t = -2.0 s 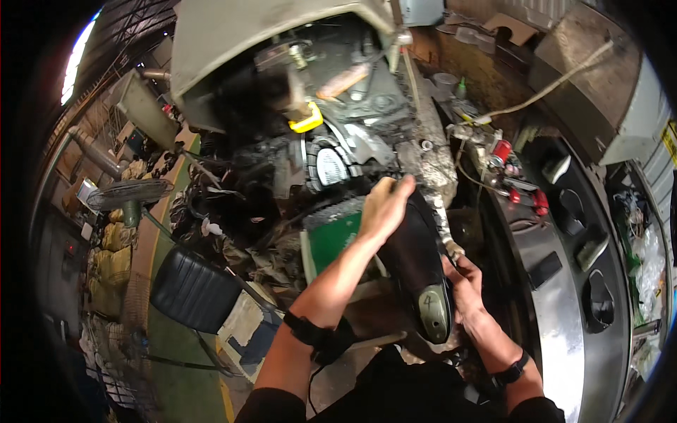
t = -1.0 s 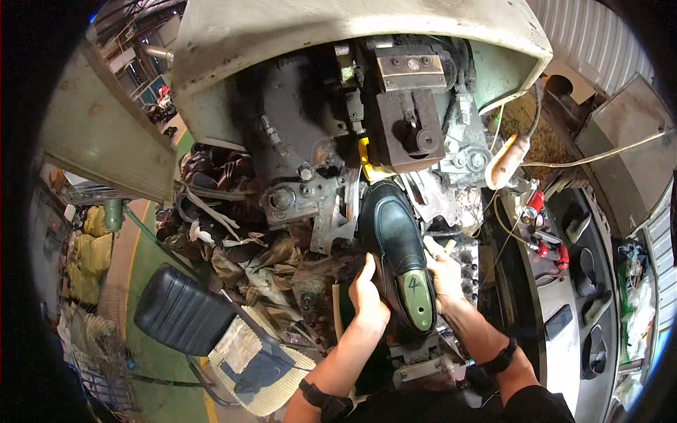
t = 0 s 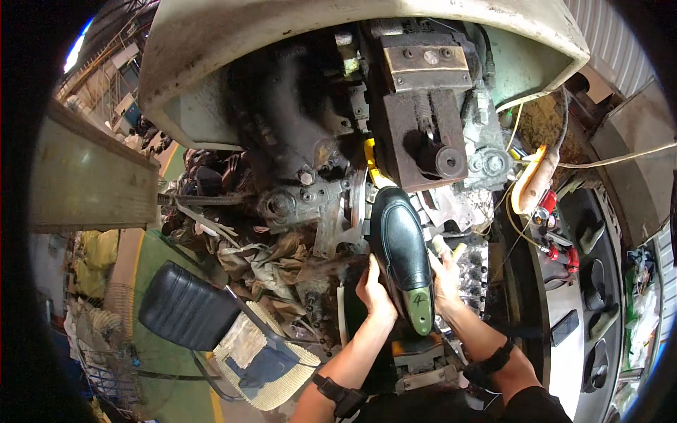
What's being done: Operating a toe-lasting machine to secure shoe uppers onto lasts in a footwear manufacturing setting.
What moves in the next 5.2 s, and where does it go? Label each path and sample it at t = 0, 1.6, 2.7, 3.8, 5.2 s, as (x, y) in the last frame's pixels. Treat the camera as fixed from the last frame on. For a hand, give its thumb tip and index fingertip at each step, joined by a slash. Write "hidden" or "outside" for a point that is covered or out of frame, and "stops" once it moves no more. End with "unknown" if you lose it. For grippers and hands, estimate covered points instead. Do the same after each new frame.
black leather shoe upper: (596, 367) (596, 367) (596, 367) (596, 412) (592, 394)
green shoe last: (602, 323) (602, 323) (602, 323) (612, 355) (574, 410)
left hand: (369, 255)/(379, 256) (308, 334)/(302, 335) (509, 339)/(514, 329) (585, 374)/(593, 350) (580, 366)/(575, 364)
right hand: (429, 252)/(437, 237) (482, 279)/(492, 272) (564, 372)/(568, 368) outside (538, 414)/(551, 416)

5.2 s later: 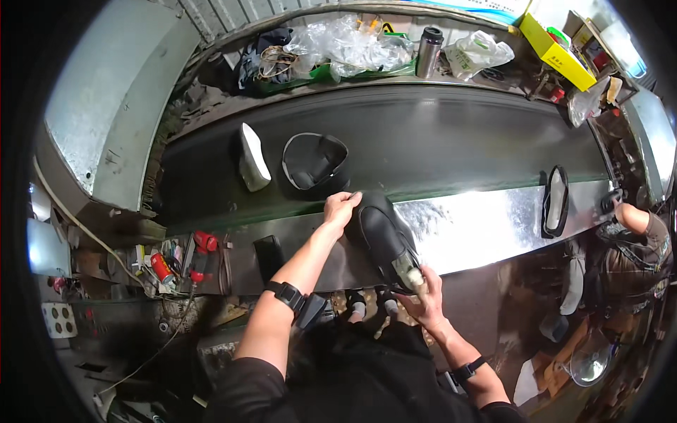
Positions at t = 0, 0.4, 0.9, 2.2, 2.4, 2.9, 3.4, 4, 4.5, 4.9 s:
black leather shoe upper: (385, 237) (395, 260) (395, 262) outside outside outside outside stops
green shoe last: (405, 268) (420, 292) (423, 293) outside outside outside outside stops
left hand: (360, 196)/(358, 200) (370, 225)/(367, 232) (377, 227)/(363, 229) outside outside outside outside outside outside outside
right hand: (402, 295)/(412, 281) (416, 309)/(428, 290) (416, 311)/(428, 275) outside outside outside/(196, 414) (204, 422)/(199, 413) (201, 419)/(201, 393) (204, 380)/(202, 369) (218, 338)/(211, 315)

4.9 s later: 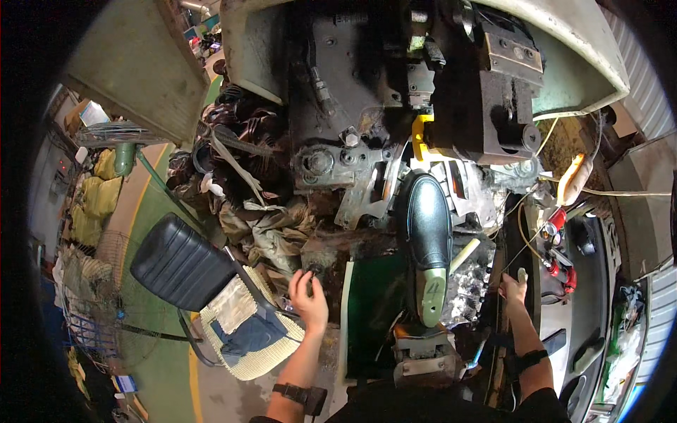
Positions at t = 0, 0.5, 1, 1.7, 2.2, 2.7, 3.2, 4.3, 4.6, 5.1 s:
black leather shoe on green last: hidden hidden (337, 393) (562, 414) outside hidden hidden hidden hidden hidden
black leather shoe upper: (572, 396) (572, 396) (572, 396) (572, 396) (572, 396) (561, 412) outside (547, 419) (540, 412) (528, 420)
green shoe last: (588, 354) (588, 354) (588, 354) (588, 354) (588, 354) (588, 354) (580, 374) outside outside outside
left hand: (317, 279)/(313, 275) (401, 317)/(398, 301) (284, 322)/(278, 298) (552, 351)/(550, 338) (538, 393)/(534, 389) (544, 378)/(540, 374) (563, 396)/(575, 370) (564, 398)/(554, 403) (556, 388)/(552, 387) (544, 404)/(546, 388)
right hand: (503, 274)/(516, 267) (522, 288)/(525, 283) (433, 383)/(450, 345) outside/(533, 414) outside outside outside outside outside outside

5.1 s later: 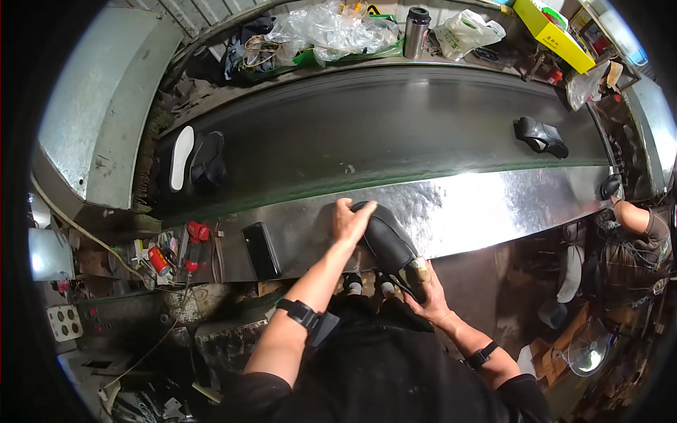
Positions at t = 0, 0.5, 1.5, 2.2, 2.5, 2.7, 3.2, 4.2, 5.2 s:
black leather shoe upper: (389, 243) (375, 252) outside outside outside outside stops
green shoe last: (414, 277) (403, 284) outside outside outside stops
left hand: (372, 203)/(349, 201) (358, 214)/(347, 215) outside outside outside outside outside (296, 417)/(286, 413) outside
right hand: (407, 295)/(416, 269) (405, 294)/(422, 247) (212, 415)/(207, 403) (202, 422)/(200, 422) (197, 410)/(194, 407) (198, 407)/(195, 396) (201, 406)/(194, 385) (223, 336)/(211, 307) outside

